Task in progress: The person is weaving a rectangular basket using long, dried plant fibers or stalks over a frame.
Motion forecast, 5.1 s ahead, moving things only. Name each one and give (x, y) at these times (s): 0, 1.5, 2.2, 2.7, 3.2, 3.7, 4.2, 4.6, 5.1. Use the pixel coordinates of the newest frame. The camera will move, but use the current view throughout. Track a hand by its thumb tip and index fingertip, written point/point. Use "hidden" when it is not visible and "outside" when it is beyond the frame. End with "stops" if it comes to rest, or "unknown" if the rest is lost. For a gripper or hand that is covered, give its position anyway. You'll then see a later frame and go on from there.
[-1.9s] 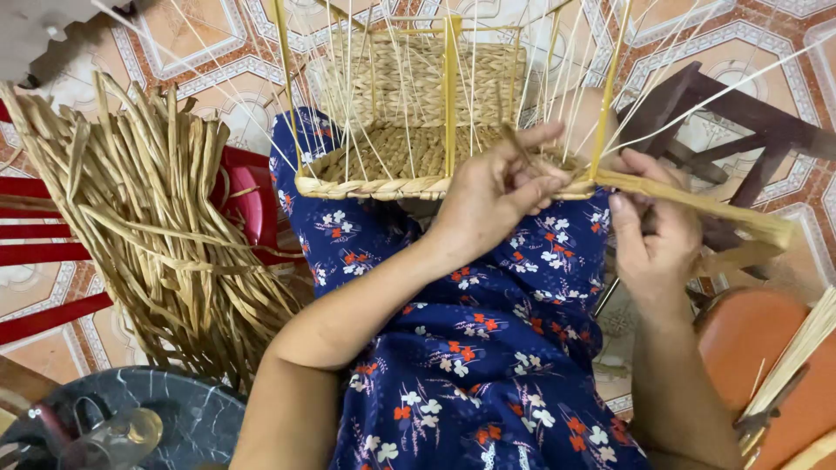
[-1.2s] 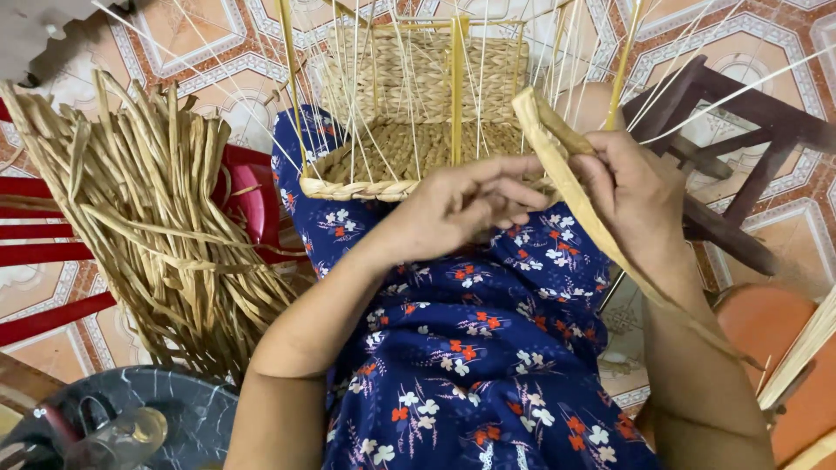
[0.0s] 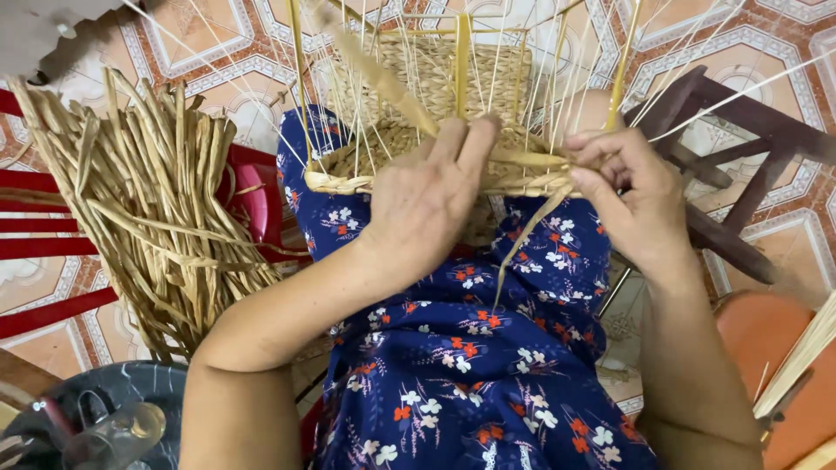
long dried stalk with tapered tip: (398, 98) (304, 152) (324, 221) (350, 223) (375, 220) (388, 223) (389, 223) (386, 220) (636, 144)
left hand: (463, 156)/(481, 121) (536, 133)/(560, 138) (554, 187)/(558, 144) (474, 178)/(476, 165) (564, 183)/(557, 158) (578, 171)/(557, 155) (571, 160)/(570, 148) (541, 160)/(526, 149) (607, 201)/(603, 180)
right hand: (577, 172)/(583, 151) (564, 165)/(566, 152) (561, 168)/(550, 156) (680, 134)/(680, 131) (591, 163)/(588, 139) (604, 171)/(621, 142) (594, 220)/(578, 220) (605, 170)/(598, 155) (640, 167)/(640, 146)

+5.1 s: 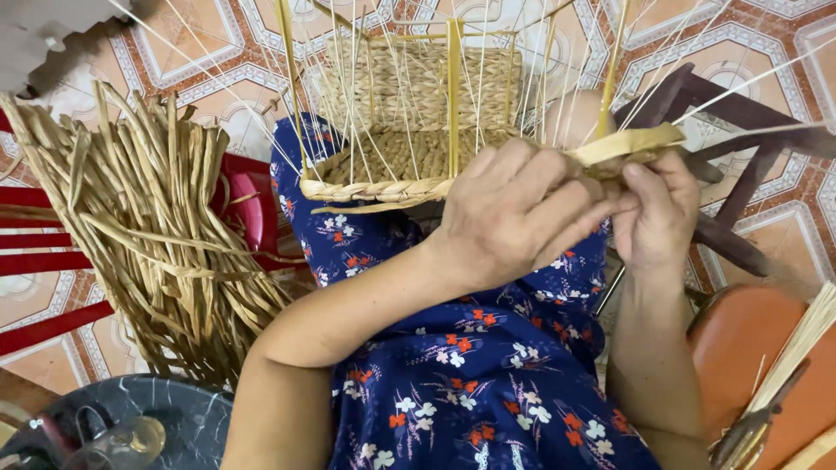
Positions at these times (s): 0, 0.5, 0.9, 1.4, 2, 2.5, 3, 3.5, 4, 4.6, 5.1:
rectangular basket frame with partly woven base: (451, 133) (454, 131) (437, 136) (456, 119) (456, 119) (456, 119) (456, 119) (437, 134) (420, 131) (422, 129) (427, 133)
long dried stalk with tapered tip: (620, 144) (679, 291) (627, 201) (627, 201) (627, 201) (627, 201) (627, 201) (627, 201) (627, 201) (627, 201) (616, 200)
long dried stalk with blunt end: hidden hidden hidden hidden (124, 288) (252, 243) (437, 255) (394, 267) (365, 245) (402, 213) (400, 213)
left hand: (593, 201)/(589, 181) (599, 204)/(587, 122) (516, 207)/(520, 187) (128, 180)/(123, 171) (27, 243)/(46, 238) (246, 208)/(255, 202) (431, 256)/(437, 215) (603, 212)/(591, 198) (563, 144)/(544, 149) (553, 160)/(542, 151) (574, 195)/(590, 159)
right hand: (628, 165)/(626, 145) (720, 205)/(697, 206) (736, 215)/(682, 203) (667, 222)/(646, 216) (578, 216)/(568, 215) (437, 274)/(432, 198) (497, 225)/(479, 234) (708, 182)/(701, 171) (599, 140)/(588, 119) (639, 145)/(641, 133) (641, 220)/(641, 208)

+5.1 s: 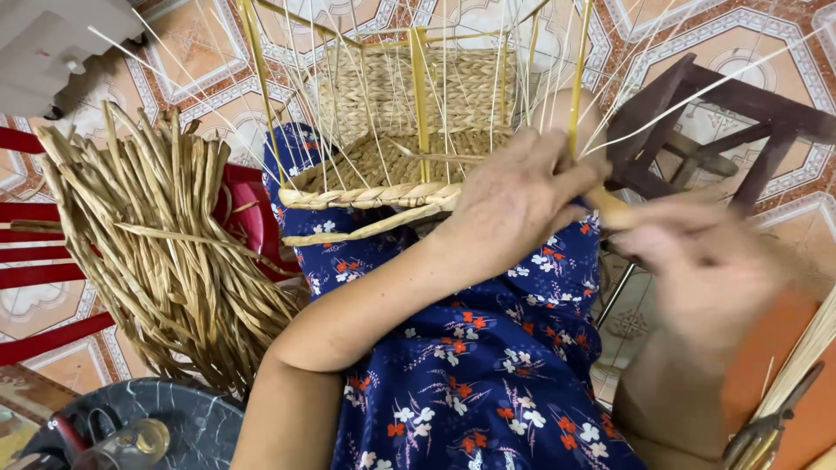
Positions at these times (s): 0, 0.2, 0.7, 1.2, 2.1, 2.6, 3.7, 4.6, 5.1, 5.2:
rectangular basket frame with partly woven base: (425, 141) (423, 141) (431, 141) (440, 140) (444, 136) (445, 138) (453, 136) stops
long dried stalk with tapered tip: (609, 206) (609, 199) (698, 134) (678, 77) (621, 82) (573, 82) (333, 178) (295, 207) stops
long dried stalk with blunt end: (379, 228) (367, 233) (352, 244) (323, 253) (323, 253) hidden hidden (420, 289) (470, 243) (481, 212)
left hand: (565, 202)/(580, 166) (533, 197)/(551, 175) (508, 233)/(524, 217) (539, 168)/(531, 168) (529, 174)/(540, 119) (515, 194)/(529, 169) (522, 187)/(528, 167) (522, 147)/(525, 172) (576, 171)/(550, 148) (575, 150)/(546, 148)
right hand: (636, 226)/(635, 214) (575, 235)/(561, 230) (586, 163)/(576, 139) (558, 161)/(555, 146) (556, 171)/(566, 157) (568, 163)/(578, 155) (637, 145)/(635, 136) (554, 163)/(554, 152) (578, 156)/(571, 145) (576, 146)/(564, 137)

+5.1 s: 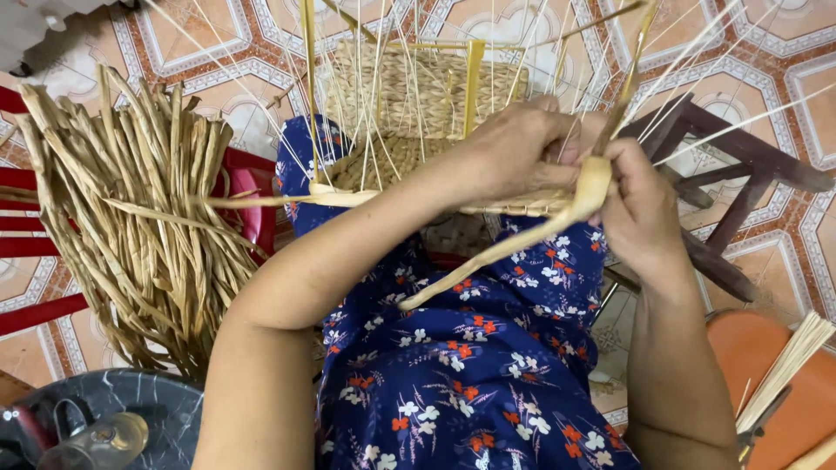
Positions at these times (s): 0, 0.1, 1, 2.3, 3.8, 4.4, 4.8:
long dried stalk with tapered tip: (320, 198) (320, 198) (337, 250) (459, 212) (586, 51) (475, 61) (461, 66)
long dried stalk with blunt end: (509, 245) (523, 216) (318, 272) (369, 267) hidden (423, 252) (423, 252)
left hand: (593, 188)/(567, 164) (594, 168)/(563, 164) (521, 213)/(517, 175) (430, 233)/(420, 248) (517, 183)/(526, 153) (520, 149)/(529, 111) (512, 163)/(514, 139)
right hand: (594, 175)/(589, 164) (593, 165)/(582, 155) (551, 182)/(560, 171) (539, 228)/(538, 175) (543, 169)/(541, 162) (539, 168)/(542, 155) (540, 178)/(534, 157)

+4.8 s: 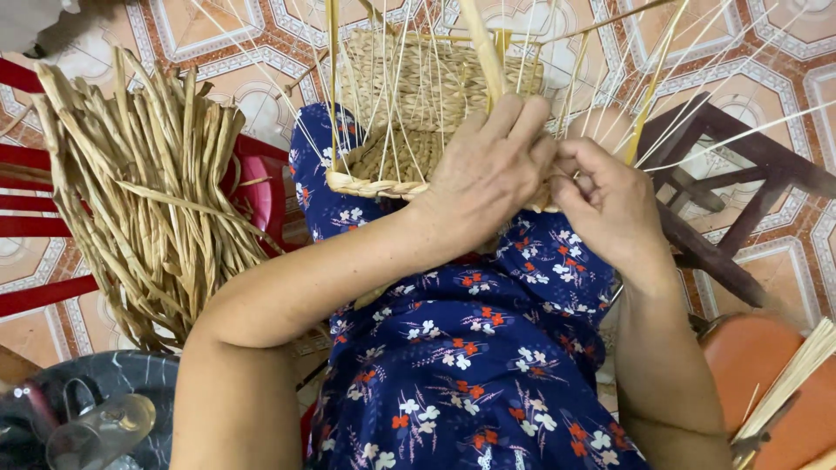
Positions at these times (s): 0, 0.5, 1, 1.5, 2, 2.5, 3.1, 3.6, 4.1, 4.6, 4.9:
long dried stalk with tapered tip: (486, 55) (423, 67) (328, 136) (411, 171) (355, 182) (314, 204) (314, 204) (314, 204) (314, 204) (311, 218) (309, 228)
long dried stalk with blunt end: (372, 298) (372, 298) (372, 298) (372, 298) (368, 283) (364, 269) (476, 246) (400, 84) (320, 160) (318, 227) (320, 198)
left hand: (532, 157)/(536, 133) (523, 158)/(519, 134) (443, 195)/(433, 186) (317, 122)/(295, 95) (506, 197)/(511, 180) (516, 193)/(491, 196) (536, 177)/(526, 173) (508, 138)/(528, 76) (495, 196)/(470, 186) (491, 284)/(506, 174) (446, 207)/(472, 170)
right hand: (559, 174)/(553, 152) (551, 177)/(555, 168) (559, 167)/(577, 163) (559, 167)/(576, 166) (590, 164)/(599, 145) (532, 195)/(524, 170) (559, 174)/(555, 156) (541, 162)/(525, 155) (530, 170)/(531, 161) (529, 164)/(533, 140) (530, 188)/(528, 152)

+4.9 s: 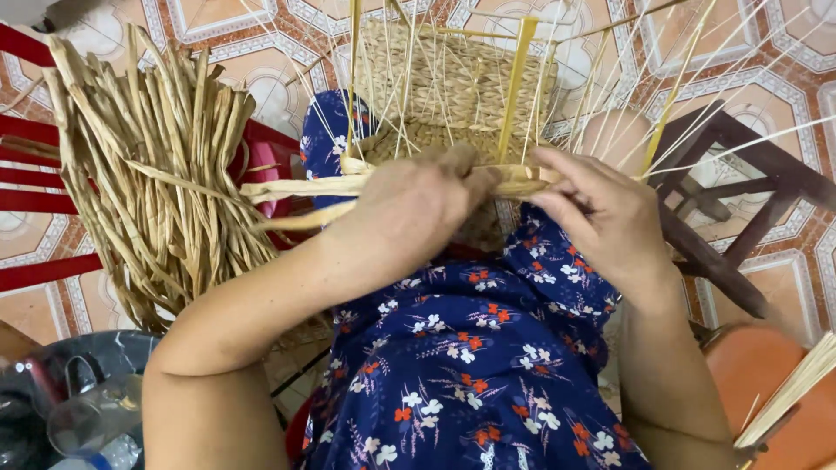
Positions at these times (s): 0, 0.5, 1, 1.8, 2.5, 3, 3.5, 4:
long dried stalk with tapered tip: (320, 217) (430, 82) (432, 67) (329, 192) (309, 200) (309, 200) (381, 224) (426, 239)
long dried stalk with blunt end: (333, 187) (331, 181) (331, 181) (324, 242) (328, 159) (364, 119) (409, 114) outside
left hand: (460, 201)/(488, 165) (533, 213)/(506, 186) (537, 178)/(543, 157) (465, 197)/(470, 172) (512, 209)/(498, 194) (504, 174)/(498, 158) (494, 213)/(495, 183) (500, 122)/(496, 87)
right hand: (545, 185)/(545, 148) (529, 173)/(530, 157) (536, 163)/(526, 148) (531, 157)/(523, 140) (527, 159)/(528, 137) (519, 173)/(519, 146) (528, 155)/(554, 130) (525, 133)/(544, 122)

